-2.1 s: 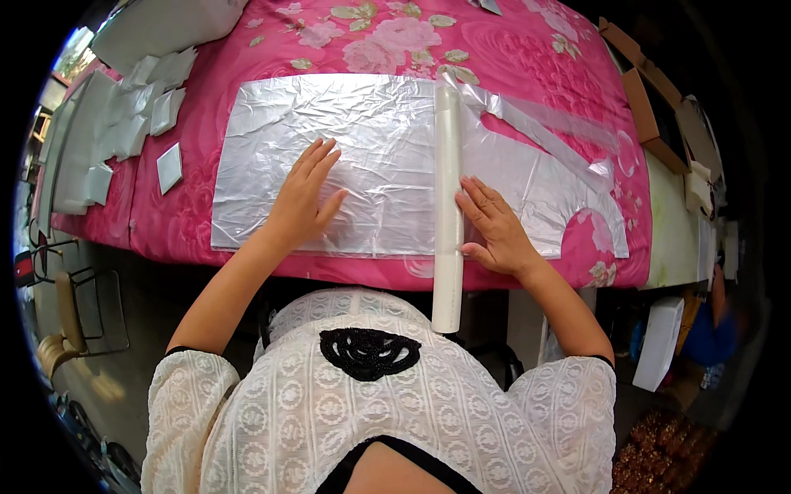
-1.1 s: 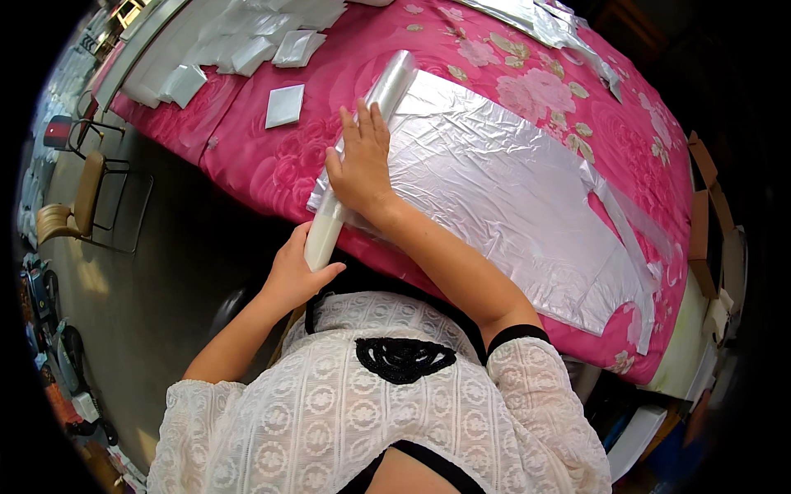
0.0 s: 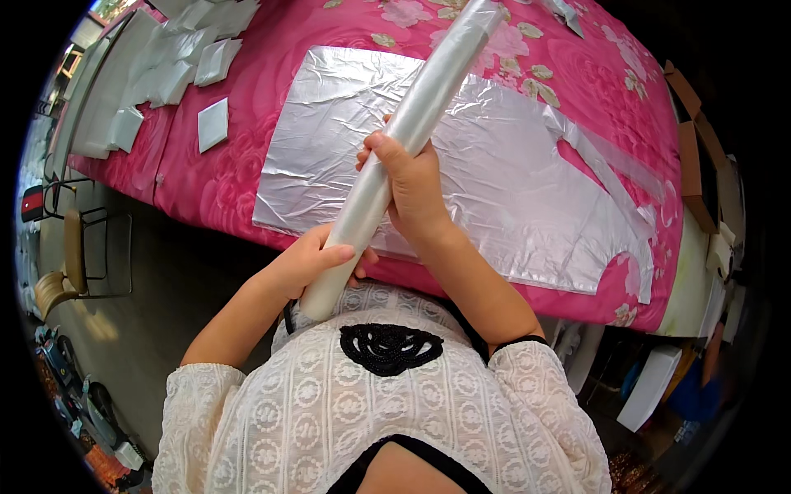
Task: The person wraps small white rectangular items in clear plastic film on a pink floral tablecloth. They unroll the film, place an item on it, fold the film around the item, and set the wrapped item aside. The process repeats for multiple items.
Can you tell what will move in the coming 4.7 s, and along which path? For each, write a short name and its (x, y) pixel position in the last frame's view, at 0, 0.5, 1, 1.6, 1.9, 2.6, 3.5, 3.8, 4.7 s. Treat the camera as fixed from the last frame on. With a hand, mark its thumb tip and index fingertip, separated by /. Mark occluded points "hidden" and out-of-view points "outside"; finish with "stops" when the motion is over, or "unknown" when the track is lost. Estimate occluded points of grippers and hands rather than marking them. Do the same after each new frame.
white plastic tube: (387, 163) (347, 224) (343, 239) (341, 260) (412, 187) (441, 183) (460, 89) stops
thin translucent plastic apron: (417, 114) (386, 179) (375, 199) (490, 144) (436, 161) (447, 151) (434, 179) (436, 183) (426, 196)
left hand: (357, 240)/(374, 231) (321, 271)/(328, 281) (325, 293)/(328, 276) (285, 306)/(293, 282) (383, 194)/(396, 166) (416, 292)/(433, 228) (396, 289)/(430, 253) (384, 283)/(405, 262) (411, 196)/(419, 171)
right hand: (370, 138)/(382, 121) (477, 88)/(475, 86) (425, 125)/(426, 131) (561, 97)/(559, 100) (493, 88)/(492, 91) (452, 204)/(446, 166) (469, 95)/(459, 66) (446, 216)/(422, 195) (447, 195)/(445, 188)

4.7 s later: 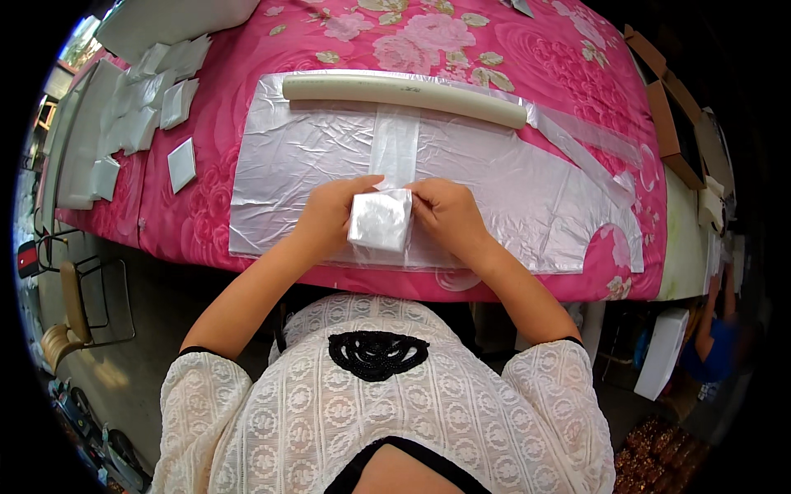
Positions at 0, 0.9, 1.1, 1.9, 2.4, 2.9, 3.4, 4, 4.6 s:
white plastic tube: (407, 95) (407, 95) (407, 95) (407, 95) (407, 95) (407, 95) (411, 93) (432, 187) (472, 220)
thin translucent plastic apron: (384, 204) (397, 162) (398, 155) (390, 171) (333, 253) (259, 270) (181, 167) stops
thin translucent plastic apron: (430, 167) (430, 167) (430, 167) (430, 167) (430, 167) (430, 167) (430, 167) (430, 167) (529, 196)
left hand: (373, 206)/(378, 180) (382, 200)/(394, 157) (375, 185)/(393, 157) (373, 177)/(351, 132) (341, 260)/(345, 248) (247, 262)/(245, 262) (253, 158)/(253, 128) (455, 239)/(458, 185) (492, 283)/(501, 238)
right hand: (409, 200)/(407, 192) (413, 175)/(401, 146) (421, 165)/(403, 145) (406, 172)/(414, 189) (365, 186)/(357, 148) (294, 268)/(287, 252) (430, 119)/(437, 80) (525, 197)/(538, 163) (621, 230)/(624, 228)

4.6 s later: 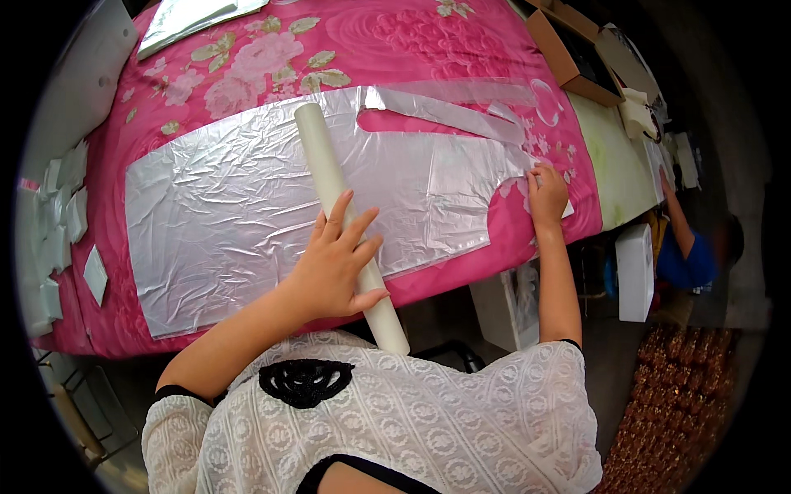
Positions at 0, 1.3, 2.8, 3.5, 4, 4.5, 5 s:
white plastic tube: (349, 231) (362, 229) (353, 229) (352, 230) (352, 230) (352, 230) (331, 241)
thin translucent plastic apron: (365, 198) (300, 216) (286, 206) (297, 191) (292, 192) (286, 196) (292, 190)
left hand: (381, 291)/(376, 241) (184, 248)/(180, 239) (334, 239)/(325, 194) unknown
right hand: (530, 177)/(533, 174) (377, 320)/(406, 301) (369, 319)/(389, 309) (501, 47)/(474, 52) outside (132, 317)/(127, 283) (340, 263)/(316, 214)

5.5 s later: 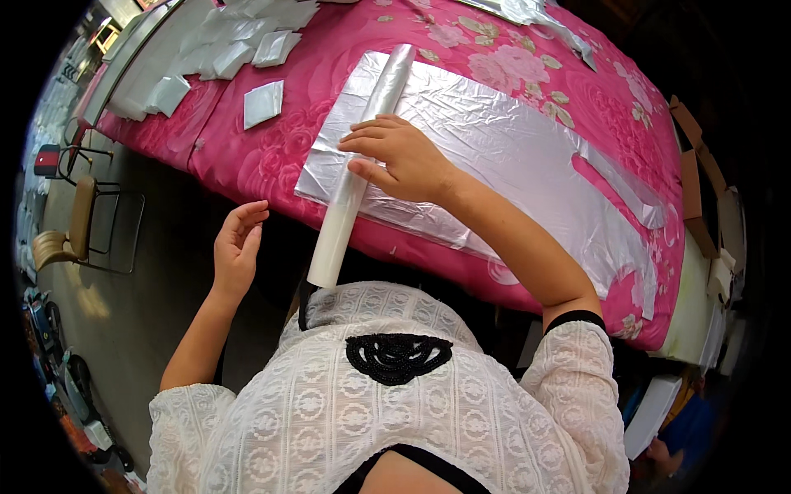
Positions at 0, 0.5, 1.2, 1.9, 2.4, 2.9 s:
white plastic tube: (358, 167) (318, 145) (407, 139) (386, 206) (353, 251) (471, 187)
thin translucent plastic apron: (373, 126) (333, 100) (430, 104) (419, 166) (520, 159) (464, 167)
left hand: (258, 229)/(262, 204) (301, 239)/(320, 218) (373, 190)/(381, 196) (348, 264)/(352, 263) (295, 289)/(305, 288) (421, 225)/(450, 188)
right hand: (348, 164)/(338, 145) (310, 111)/(360, 69) (389, 123)/(399, 119) (462, 114)/(463, 123) (575, 119)/(572, 123) (509, 110)/(507, 115)

